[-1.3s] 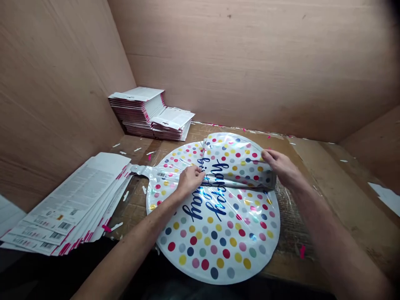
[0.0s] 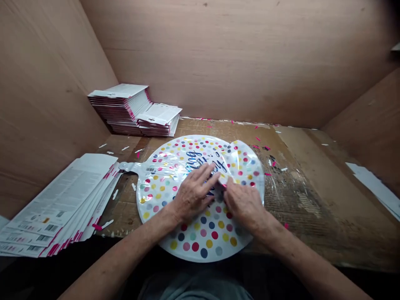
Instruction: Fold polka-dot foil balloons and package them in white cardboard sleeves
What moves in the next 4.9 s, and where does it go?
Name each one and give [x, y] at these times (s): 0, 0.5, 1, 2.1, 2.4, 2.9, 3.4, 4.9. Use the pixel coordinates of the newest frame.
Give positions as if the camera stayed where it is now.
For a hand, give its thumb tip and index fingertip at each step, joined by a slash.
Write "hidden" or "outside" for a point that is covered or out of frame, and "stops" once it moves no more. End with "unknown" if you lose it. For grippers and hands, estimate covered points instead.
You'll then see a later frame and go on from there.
polka-dot foil birthday balloon: [219, 171] [185, 193] [174, 180] [185, 173] [182, 180] [185, 196] [186, 202] [193, 202]
white cardboard sleeve: [66, 194] [66, 194] [66, 194] [66, 194] [66, 194] [66, 194] [66, 194] [167, 167]
left hand: [213, 189]/[214, 170] [173, 205]/[177, 195] [173, 194]/[170, 175] [173, 177]/[169, 172] [173, 172]/[167, 167] [178, 175]/[176, 168] [173, 175]/[172, 177] [172, 186]/[173, 191]
right hand: [231, 196]/[228, 188] [206, 196]/[196, 192] [191, 175]/[198, 180] [191, 162]/[197, 161] [184, 169]/[187, 168] [184, 186]/[190, 184] [184, 182]/[192, 186] [192, 185]/[193, 176]

